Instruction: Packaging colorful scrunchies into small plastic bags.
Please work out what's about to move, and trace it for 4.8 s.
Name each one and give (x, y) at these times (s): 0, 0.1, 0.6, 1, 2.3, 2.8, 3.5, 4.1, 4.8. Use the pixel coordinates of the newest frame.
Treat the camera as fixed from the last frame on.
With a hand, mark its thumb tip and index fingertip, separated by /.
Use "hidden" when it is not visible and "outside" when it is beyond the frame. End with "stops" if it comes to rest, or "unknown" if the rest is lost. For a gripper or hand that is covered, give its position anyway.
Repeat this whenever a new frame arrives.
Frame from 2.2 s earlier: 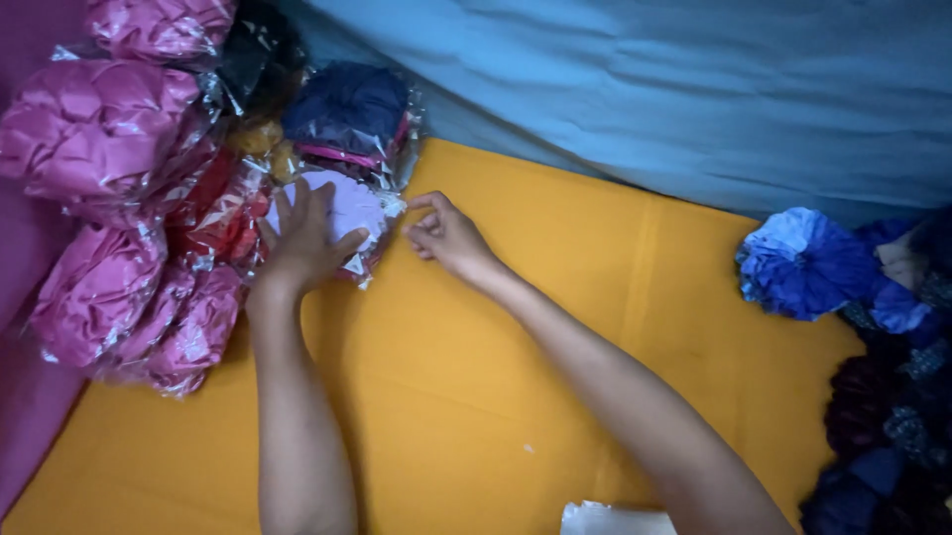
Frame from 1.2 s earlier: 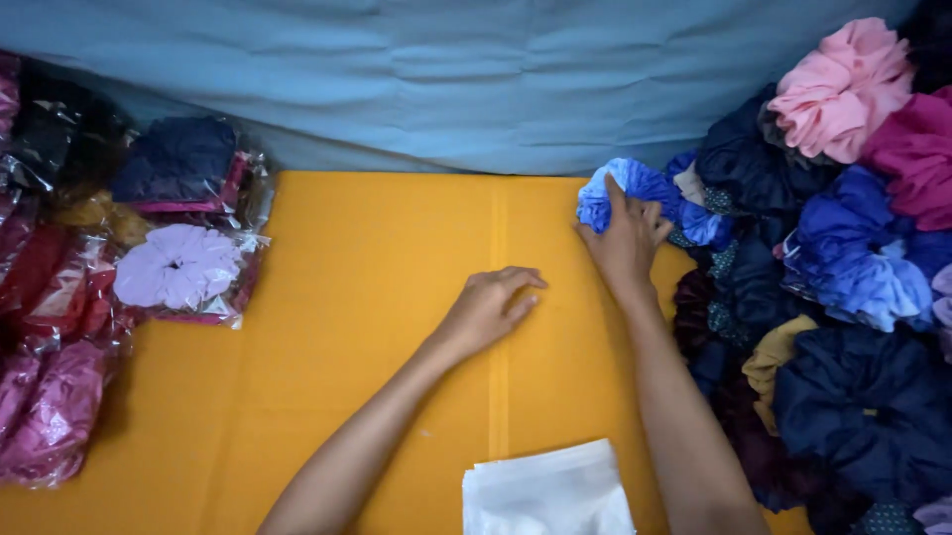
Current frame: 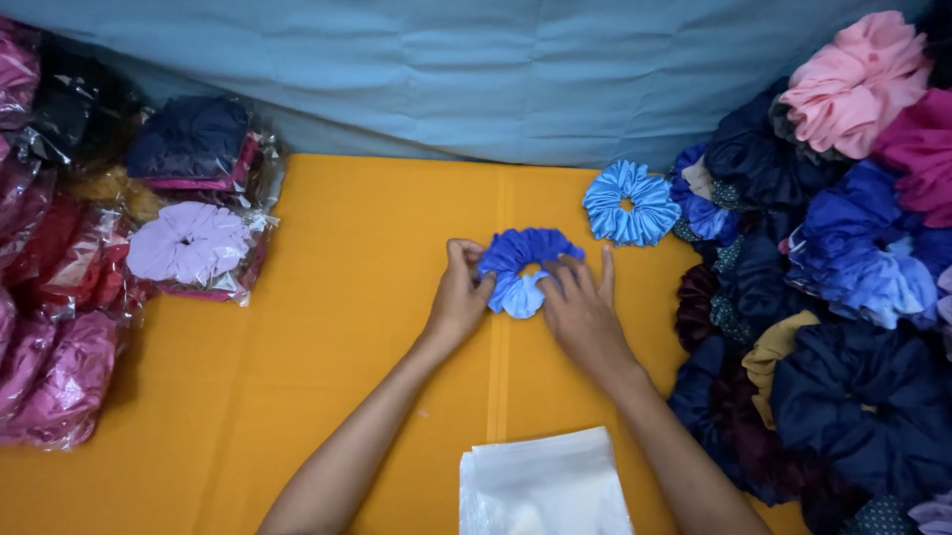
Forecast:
left hand: (492, 276)/(478, 251) (485, 277)/(496, 258) (508, 322)/(515, 299) (513, 316)/(510, 305) (511, 316)/(515, 297) (521, 316)/(521, 299) (515, 307)/(512, 299) (517, 317)/(518, 306) (520, 314)/(520, 306)
right hand: (546, 302)/(538, 288) (551, 308)/(532, 284) (543, 313)/(538, 305) (524, 324)/(534, 299) (537, 317)/(533, 309) (535, 319)/(534, 309) (555, 315)/(552, 310) (566, 319)/(563, 318) (549, 323)/(547, 309)

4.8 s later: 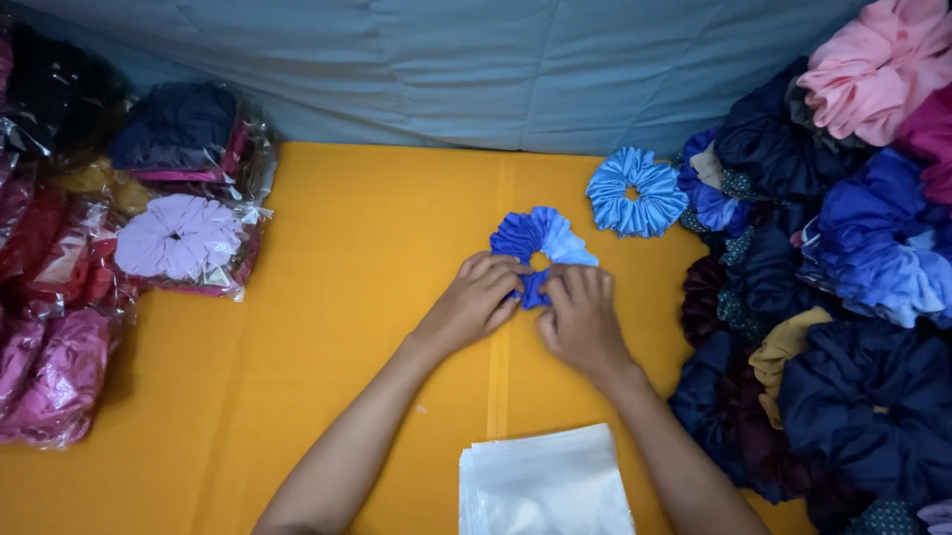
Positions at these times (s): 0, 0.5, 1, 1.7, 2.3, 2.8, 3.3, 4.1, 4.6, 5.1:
right hand: (549, 311)/(547, 297) (559, 298)/(559, 293) (556, 299)/(551, 291) (549, 310)/(551, 292) (552, 307)/(548, 297) (558, 303)/(554, 296) (568, 300)/(562, 295) (537, 312)/(538, 290) (555, 300)/(552, 295) (567, 296)/(562, 293)

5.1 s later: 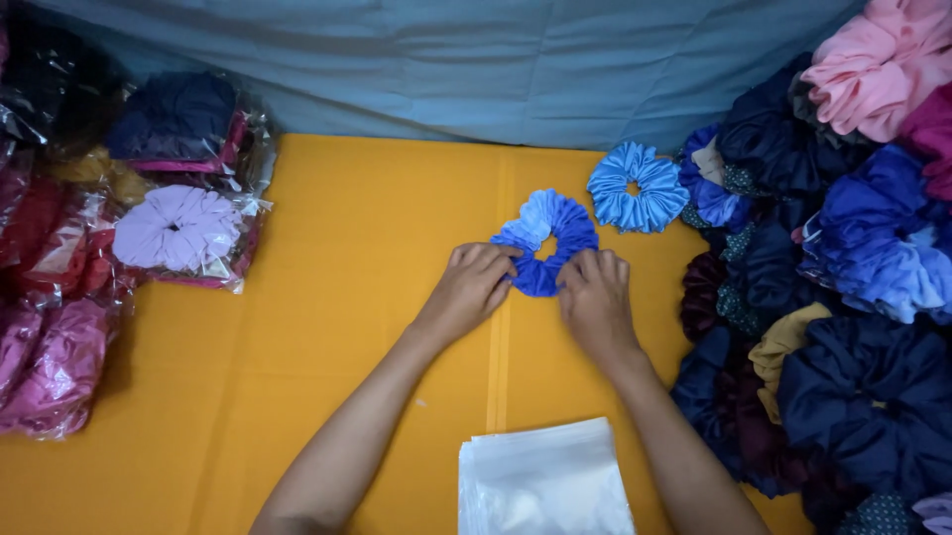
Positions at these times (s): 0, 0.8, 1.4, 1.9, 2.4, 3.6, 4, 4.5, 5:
right hand: (568, 290)/(563, 288) (532, 313)/(527, 289) (539, 307)/(526, 277) (558, 301)/(568, 291) (560, 294)/(551, 291) (564, 291)/(563, 286) (549, 300)/(544, 296) (551, 294)/(542, 289) (561, 286)/(556, 281)

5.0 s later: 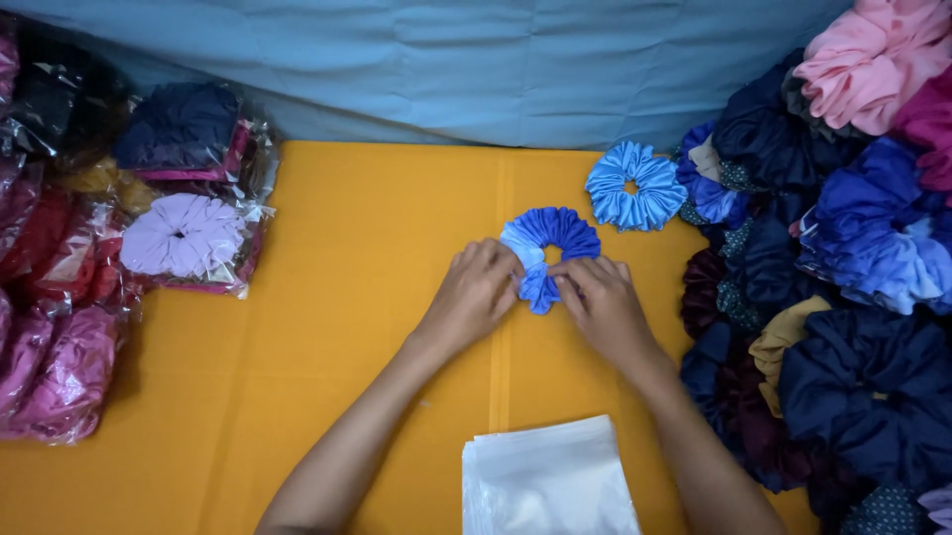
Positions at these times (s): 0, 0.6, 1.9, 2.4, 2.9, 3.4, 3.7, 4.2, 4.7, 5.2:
blue tie-dye scrunchie: (549, 254) (547, 256) (536, 253) (573, 251) (599, 267) (535, 333) (532, 338) (535, 329) (540, 303) (540, 285)
small clear plastic bag: hidden (541, 478) (505, 367) (503, 304) (507, 256) (513, 247) (514, 243) (518, 236) (516, 227) (532, 229)
left hand: (514, 287)/(514, 281) (512, 445)/(511, 432) (488, 297)/(497, 302) (474, 239)/(488, 246) (507, 269)/(515, 267) (516, 282)/(515, 276) (510, 286)/(525, 285) (510, 298)/(538, 279) (520, 298)/(544, 266) (503, 267)/(498, 261)
right hand: (558, 282)/(553, 278) (576, 431)/(578, 428) (537, 252)/(504, 252) (589, 245)/(564, 217) (597, 255)/(596, 216) (544, 323)/(517, 298) (543, 328)/(521, 301) (548, 319)/(533, 292) (551, 290)/(571, 273) (551, 276)/(568, 235)

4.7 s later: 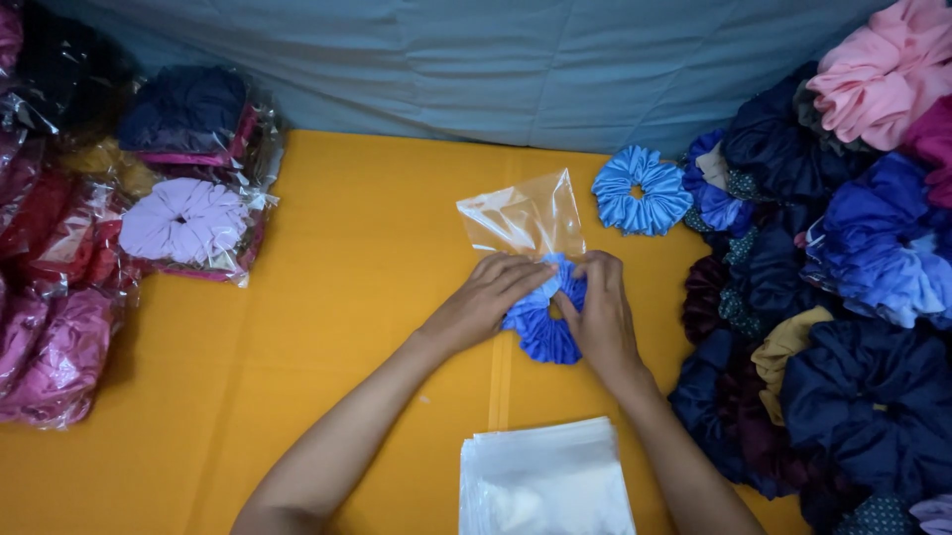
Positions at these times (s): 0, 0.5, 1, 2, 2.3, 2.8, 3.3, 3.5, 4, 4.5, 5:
blue tie-dye scrunchie: (546, 309) (547, 291) (545, 284) (542, 278) (540, 272) (539, 267) (549, 270) (548, 264) (542, 255) (540, 237) (537, 229)
small clear plastic bag: (525, 232) (541, 235) (540, 240) (542, 238) (541, 245) (538, 249) (547, 256) (545, 256) (543, 255) stops
left hand: (527, 304)/(552, 272) (511, 271)/(506, 266) (516, 274)/(509, 257) (515, 272)/(501, 241) (507, 265)/(498, 242) (506, 268)/(497, 239) (529, 280)/(517, 253) (528, 287)/(516, 253) (538, 349)/(537, 327) (546, 374)/(535, 317) (545, 372)/(537, 313)
right hand: (557, 296)/(578, 280) (558, 282)/(577, 242) (548, 280)/(558, 231) (577, 284)/(589, 238) (574, 274)/(577, 239) (567, 290)/(570, 284) (536, 305)/(540, 260) (529, 299)/(530, 255) (534, 290)/(529, 245) (516, 271)/(516, 225) (515, 251)/(513, 209)

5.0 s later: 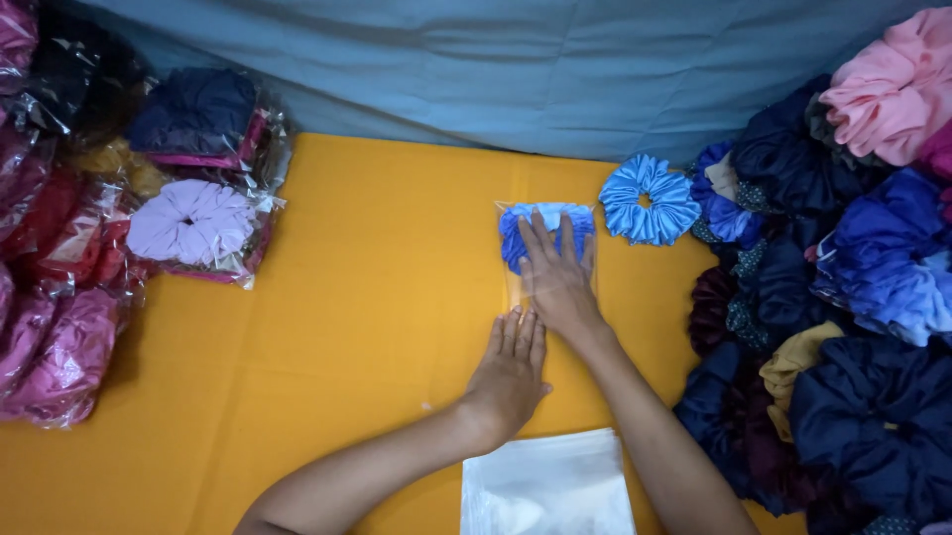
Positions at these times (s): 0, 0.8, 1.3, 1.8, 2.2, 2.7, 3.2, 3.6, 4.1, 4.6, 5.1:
blue tie-dye scrunchie: (546, 239) (547, 237) (568, 232) (572, 234) (564, 239) (554, 239) (554, 239) (554, 239) (554, 239) (554, 239) (554, 257)
left hand: (551, 383)/(543, 324) (551, 381)/(544, 325) (574, 233)/(576, 217) (565, 220)/(568, 213) (560, 231)/(569, 216) (566, 269)/(578, 227) (564, 269)/(582, 235) (562, 265)/(582, 237) (565, 275)/(588, 247) (560, 276)/(585, 250) (558, 297)/(581, 267)
right hand: (524, 261)/(522, 219) (520, 259)/(519, 216) (521, 273)/(521, 232) (523, 265)/(523, 248) (524, 288)/(528, 262) (524, 299)/(528, 264) (526, 296)/(528, 264) (530, 300)/(531, 267) (517, 307)/(525, 283) (614, 277)/(616, 267) (608, 299)/(602, 284)

